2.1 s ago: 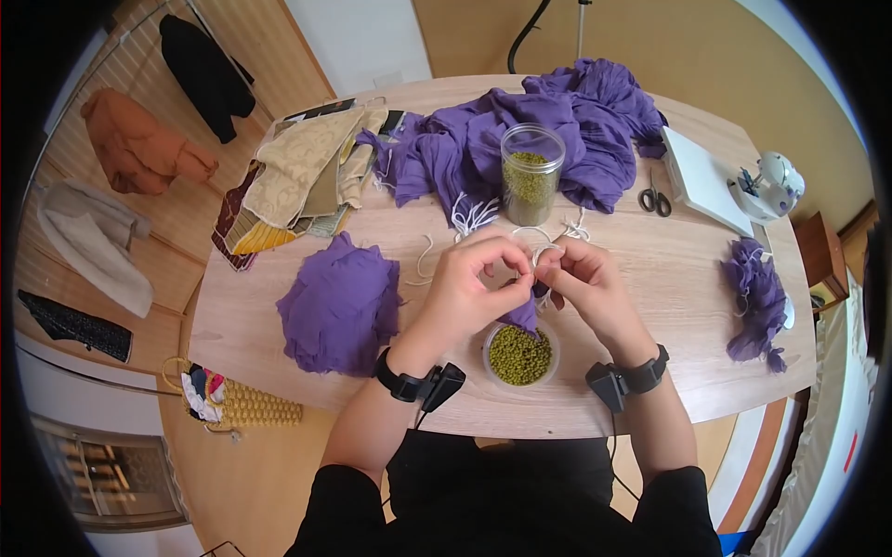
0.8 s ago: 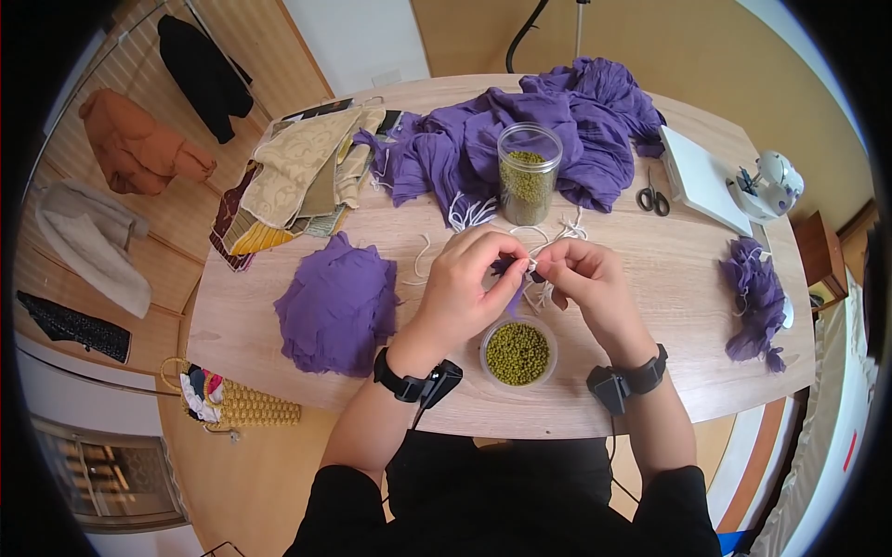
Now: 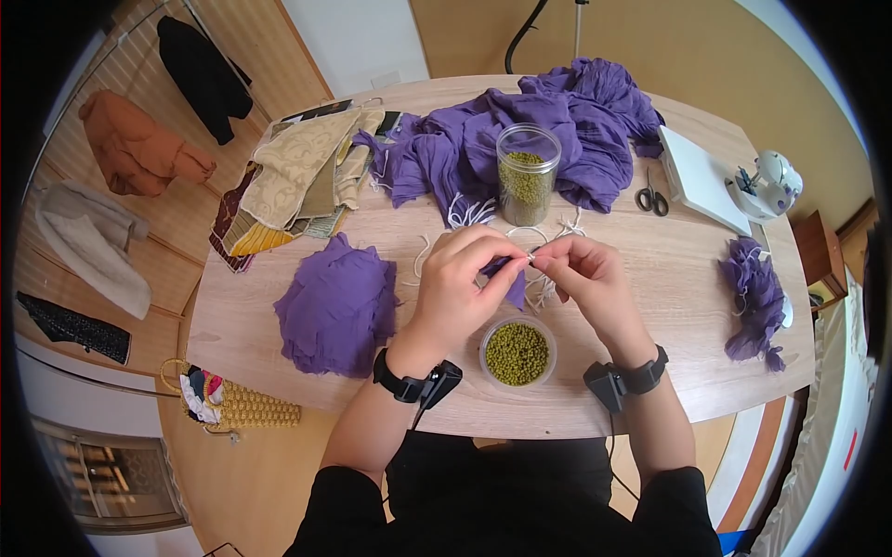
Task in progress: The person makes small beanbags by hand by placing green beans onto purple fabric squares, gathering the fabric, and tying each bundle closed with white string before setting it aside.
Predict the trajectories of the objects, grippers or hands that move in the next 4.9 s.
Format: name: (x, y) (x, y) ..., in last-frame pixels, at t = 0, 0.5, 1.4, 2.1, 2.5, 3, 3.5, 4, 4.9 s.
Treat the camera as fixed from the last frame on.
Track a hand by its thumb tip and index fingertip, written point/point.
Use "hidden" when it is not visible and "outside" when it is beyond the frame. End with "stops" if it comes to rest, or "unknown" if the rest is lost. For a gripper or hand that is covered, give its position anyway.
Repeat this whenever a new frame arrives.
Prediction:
purple fabric bundle: (510, 280) (522, 276) (589, 259) (737, 286) (738, 299) stops
purple fabric square: (339, 299) (339, 299) (339, 299) (339, 299) (339, 299) (359, 293) (354, 289) (527, 264) (488, 227)
left hand: (517, 264)/(513, 255) (495, 247)/(494, 240) (495, 240)/(497, 240) (478, 226)/(480, 225) (383, 265)/(375, 262) (334, 325)/(326, 305) (315, 260)/(313, 258) (525, 238)/(519, 229) (416, 204)/(497, 194)
right hand: (541, 262)/(535, 262) (549, 256)/(544, 253) (620, 278)/(619, 242) (734, 270)/(735, 272) (572, 286)/(572, 290) (522, 290)/(517, 298) (557, 267)/(544, 267) (521, 302)/(518, 261) (527, 301)/(491, 261)

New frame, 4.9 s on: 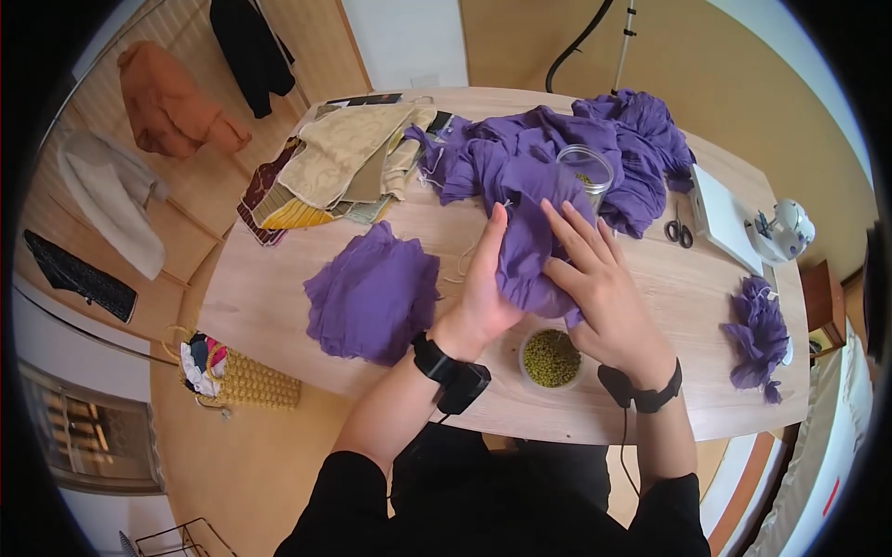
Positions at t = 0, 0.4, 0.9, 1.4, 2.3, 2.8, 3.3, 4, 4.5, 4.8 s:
purple fabric square: (534, 237) (536, 250) (527, 239) (521, 246) (526, 247) (528, 248) (531, 250) (531, 252) (540, 259) (540, 260)
left hand: (488, 202)/(558, 206) (495, 207)/(550, 211) (468, 201)/(539, 210) (464, 205)/(520, 201) (460, 201)/(524, 198) unknown
right hand: (578, 306)/(550, 265) (562, 312)/(532, 257) (531, 313)/(509, 256) (593, 344)/(587, 329) (570, 362)/(563, 353) (559, 366)/(557, 356) (559, 359)/(555, 351) (555, 361)/(550, 355) (560, 366)/(551, 355) (560, 366)/(559, 360)

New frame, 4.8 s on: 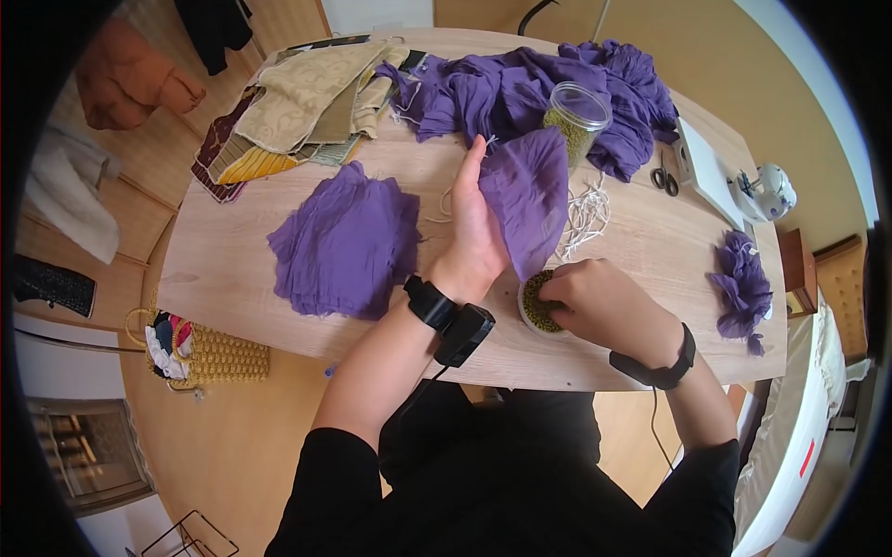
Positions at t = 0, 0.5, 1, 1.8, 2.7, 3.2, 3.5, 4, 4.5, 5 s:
purple fabric square: (528, 199) (529, 200) (528, 213) (527, 208) (529, 205) (528, 219) (533, 207) (530, 225) (526, 227) (561, 218)
left hand: (480, 136)/(545, 143) (483, 138)/(546, 147) (494, 145)/(561, 158) (490, 145)/(550, 152) (493, 148)/(548, 155) (499, 151)/(556, 160) (498, 150)/(552, 158) (501, 152)/(538, 180) (507, 153)/(530, 195) (546, 163)/(580, 199)
right hand: (562, 309)/(560, 303) (563, 296)/(552, 289) (550, 203)/(543, 198) (561, 209)/(549, 199) (562, 286)/(552, 276) (541, 194)/(534, 185) (570, 186)/(559, 176) (568, 232)/(556, 224) (561, 267)/(543, 251) (569, 250)/(575, 233)

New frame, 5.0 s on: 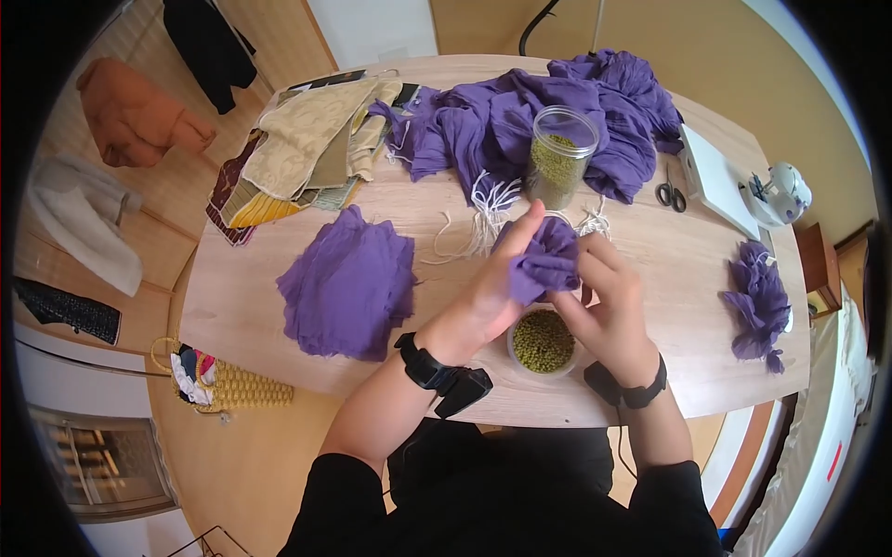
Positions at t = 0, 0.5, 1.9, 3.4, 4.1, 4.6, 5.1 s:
purple fabric square: (544, 259) (543, 259) (531, 249) (572, 221) (539, 211) (515, 243) (582, 201)
left hand: (524, 203)/(564, 237) (593, 322)/(590, 258) (566, 232)/(593, 225) (583, 253)/(601, 257) (528, 216)/(557, 249) (472, 188)/(490, 217) (570, 242)/(587, 246)
right hand: (553, 292)/(558, 274) (571, 275)/(569, 258) (554, 294)/(539, 285) (563, 270)/(562, 276) (557, 262)/(546, 288) (557, 260)/(557, 291) (590, 238)/(586, 258)

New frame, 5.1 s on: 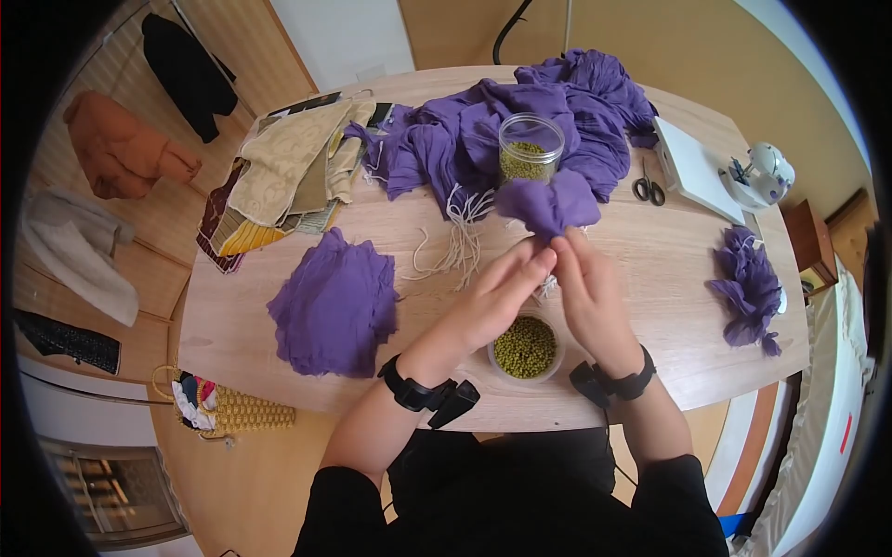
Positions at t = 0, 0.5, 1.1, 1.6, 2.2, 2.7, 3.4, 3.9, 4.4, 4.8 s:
purple fabric square: (548, 206) (514, 211) (481, 201) (471, 196) (457, 185) (517, 205) (521, 205) (496, 196) (530, 221) (551, 306)
white string: hidden hidden hidden (543, 231) (544, 208) (537, 243) (537, 240) (532, 242) (517, 268) (523, 282)
left hand: (538, 248)/(559, 250) (515, 232)/(558, 246) (448, 205)/(454, 230) (453, 212)/(457, 228) (463, 201)/(484, 219) (518, 233)/(530, 257) (519, 234)/(528, 261) (501, 223)/(509, 248) (531, 280)/(539, 227) (524, 300)/(541, 285)
right hand: (558, 242)/(557, 262) (520, 272)/(521, 267) (582, 237)/(581, 232) (545, 226)/(550, 222) (565, 208)/(564, 209) (548, 239)/(547, 238) (554, 239)/(548, 244) (549, 256)/(547, 246) (537, 282)/(533, 272) (546, 274)/(554, 268)

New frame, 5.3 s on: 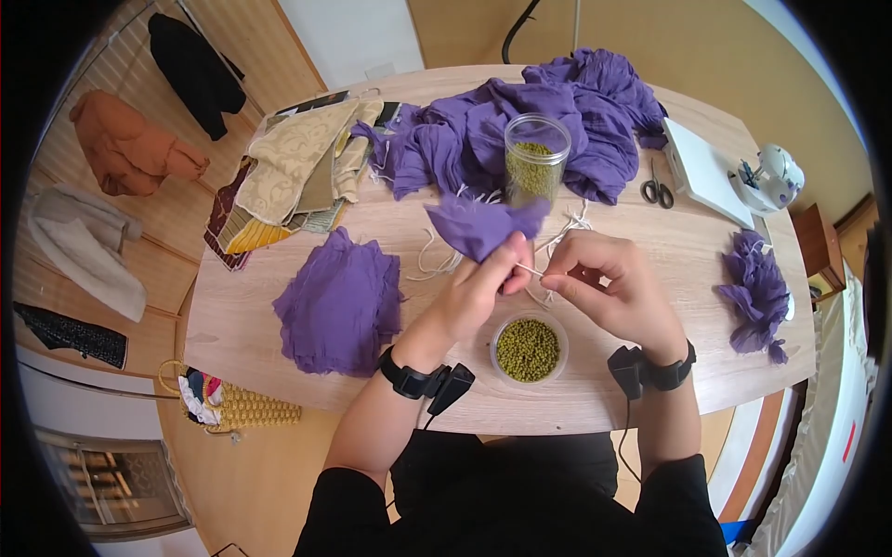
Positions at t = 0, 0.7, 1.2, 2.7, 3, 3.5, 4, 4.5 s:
purple fabric square: (485, 227) (475, 227) (500, 226) (538, 289) (517, 291) (505, 289) (513, 296) (526, 288)
white string: (531, 270) (522, 252) (542, 266) (542, 261) (530, 258) (516, 250) (513, 235) (529, 240)
left hand: (519, 239)/(519, 284) (503, 223)/(542, 217) (520, 239)/(545, 223) (550, 276)/(538, 269) (541, 264)/(529, 258) (528, 253)/(523, 249) (529, 242)/(524, 241) (531, 253)/(532, 242)
right hand: (552, 283)/(560, 286) (522, 270)/(512, 250) (526, 269)/(527, 249) (551, 262)/(556, 264) (555, 259)/(545, 261) (541, 262)/(526, 257) (539, 255)/(528, 251) (545, 249)/(538, 243)

